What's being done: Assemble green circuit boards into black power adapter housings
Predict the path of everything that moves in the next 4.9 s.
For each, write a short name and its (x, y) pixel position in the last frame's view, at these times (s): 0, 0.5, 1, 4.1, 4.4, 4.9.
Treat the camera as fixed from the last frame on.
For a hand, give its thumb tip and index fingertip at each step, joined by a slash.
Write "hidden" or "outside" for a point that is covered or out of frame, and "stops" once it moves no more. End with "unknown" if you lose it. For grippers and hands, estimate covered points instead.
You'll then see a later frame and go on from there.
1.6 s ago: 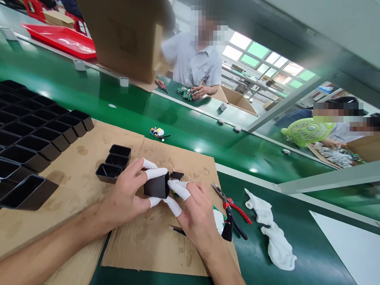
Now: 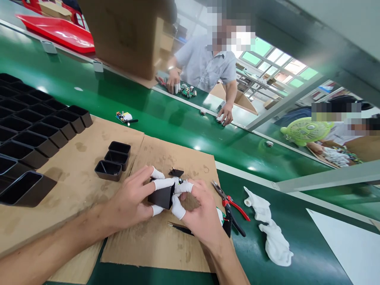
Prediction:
black power adapter housing: (161, 196) (162, 195) (164, 192) (175, 180) (170, 191) (165, 204)
green circuit board with black plug cap: (124, 117) (124, 117) (124, 117) (135, 107) (187, 189) (206, 214)
left hand: (157, 191)/(173, 185) (161, 195)/(172, 185) (168, 198)/(172, 184) (185, 200)/(182, 177) (174, 206)/(171, 188) (169, 215)/(175, 189)
right hand: (175, 196)/(178, 202) (182, 189)/(182, 197) (201, 182)/(189, 172) (151, 114)/(167, 107) (193, 180)/(195, 161) (212, 236)/(200, 189)

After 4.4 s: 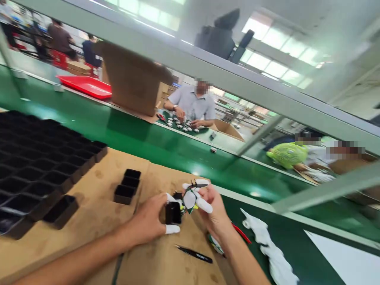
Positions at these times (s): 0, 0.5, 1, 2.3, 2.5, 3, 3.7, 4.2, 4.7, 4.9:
black power adapter housing: (173, 213) (170, 225) (169, 214) (154, 205) (154, 205) (160, 204) (169, 220) (181, 234) (179, 234) (177, 237)
green circuit board with black plug cap: (189, 199) (198, 222) (198, 219) outside outside outside outside (221, 264) (201, 239) (191, 239)
left hand: (177, 228)/(174, 210) (173, 237)/(178, 211) (173, 224)/(174, 205) (160, 212)/(156, 198) (159, 216)/(153, 204) (167, 211)/(165, 195) (176, 238)/(173, 210) (183, 257)/(185, 224) (182, 248)/(188, 220) (178, 247)/(189, 223)
right hand: (193, 197)/(192, 184) (210, 239)/(198, 206) (199, 226)/(198, 202) (226, 268)/(222, 247) (226, 266)/(222, 246) (224, 262)/(221, 244) outside/(219, 270) (224, 277)/(214, 232) (217, 262)/(201, 221) (197, 270)/(192, 220)

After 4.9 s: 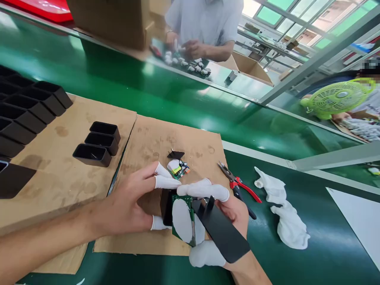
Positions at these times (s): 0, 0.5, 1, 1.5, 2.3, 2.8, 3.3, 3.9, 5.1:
black power adapter housing: (168, 207) (166, 205) (165, 205) (165, 207) (169, 206) (167, 201) (164, 187) (161, 188) outside
green circuit board with black plug cap: (185, 219) (176, 210) (174, 210) (171, 209) (171, 205) (169, 200) (169, 183) (167, 184) hidden
left hand: (170, 216)/(186, 193) (169, 214)/(183, 192) (171, 212)/(181, 193) (168, 213)/(176, 197) (172, 212)/(175, 196) (168, 207)/(171, 193) (176, 204)/(169, 178) (178, 202)/(166, 182) unknown
right hand: (186, 284)/(186, 195) (169, 263)/(180, 188) (166, 224)/(177, 193) (162, 226)/(172, 190) (175, 200)/(173, 183) (168, 210)/(165, 185) (166, 212)/(164, 197) (174, 204)/(170, 190) outside

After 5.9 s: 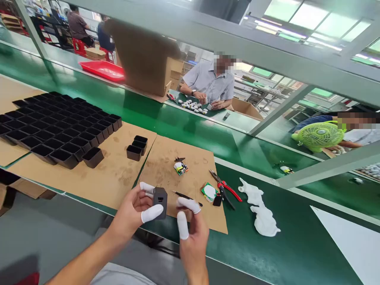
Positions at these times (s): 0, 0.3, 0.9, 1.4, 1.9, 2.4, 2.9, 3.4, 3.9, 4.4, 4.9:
black power adapter housing: (160, 203) (157, 196) (156, 204) (155, 203) (152, 204) (154, 205) (155, 207) (153, 206) (150, 206) (150, 205) (157, 203)
black tweezers: (188, 199) (190, 203) (198, 220) (210, 221) (190, 228) (184, 233) (182, 232) (173, 227) (168, 227) (168, 227) (199, 213)
left hand: (169, 209)/(155, 194) (164, 204)/(153, 187) (161, 209)/(149, 192) (160, 208)/(147, 192) (158, 208)/(146, 191) (155, 214)/(148, 195) (156, 212)/(148, 196) (154, 208)/(148, 197) (151, 210)/(142, 194) (150, 210)/(142, 194) (160, 207)/(152, 192)
right hand: (178, 210)/(178, 201) (187, 201)/(186, 198) (193, 212)/(199, 213) (198, 214)/(204, 215) (181, 221)/(174, 208) (178, 227)/(170, 214) (177, 224)/(174, 240) (169, 222)/(161, 203) (166, 222)/(158, 202) (165, 222)/(159, 199) (192, 209)/(191, 195)

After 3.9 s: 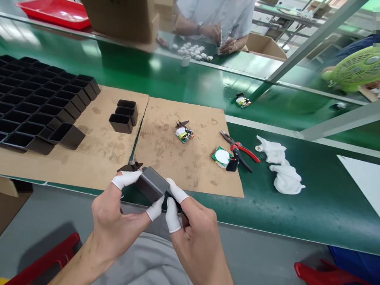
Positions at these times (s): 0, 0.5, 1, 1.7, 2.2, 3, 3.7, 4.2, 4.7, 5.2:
black power adapter housing: (152, 186) (152, 185) (160, 182) (158, 167) (162, 166) (160, 168) (158, 166) (158, 167) (160, 167) (165, 170)
black tweezers: (178, 206) (178, 206) (214, 184) (209, 179) stops
left hand: (154, 191)/(138, 175) (153, 190)/(139, 175) (164, 187)/(153, 170) (156, 176)/(152, 167) (154, 175)/(158, 163) (166, 180)/(159, 168) (158, 176)/(153, 171) (156, 177)/(153, 171) (154, 178)/(151, 171) (158, 183)/(156, 175)
right hand: (174, 202)/(161, 180) (173, 202)/(162, 176) (205, 181)/(202, 165) (155, 183)/(163, 162) (162, 175)/(159, 160) (165, 156)/(153, 151) (162, 172)/(158, 161) (163, 171)/(154, 164) (164, 178)/(154, 165) (173, 184)/(159, 168)

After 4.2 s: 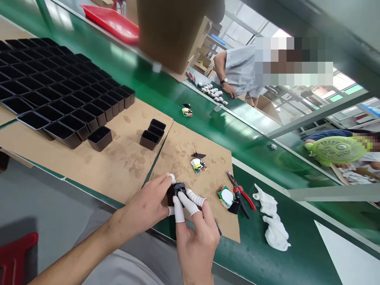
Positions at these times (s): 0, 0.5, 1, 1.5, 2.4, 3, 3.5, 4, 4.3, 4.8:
black power adapter housing: (176, 195) (177, 195) (181, 200) (184, 206) (182, 202) (186, 207) (183, 204) (178, 204) (185, 211) (186, 211)
left hand: (167, 202)/(169, 197) (165, 202)/(168, 197) (167, 208)/(171, 202) (167, 213)/(173, 207) (167, 213)/(172, 206) (168, 216)/(173, 209) (169, 216)/(172, 210) (167, 217)/(170, 211) (169, 222)/(173, 215) (179, 220)/(185, 207)
right hand: (184, 203)/(177, 193) (180, 208)/(175, 194) (184, 215)/(185, 201) (185, 218)/(189, 208) (186, 216)/(189, 205) (187, 222)/(188, 211) (189, 226)/(189, 213) (188, 227)/(184, 212) (190, 231)/(190, 219) (197, 220)/(200, 207)

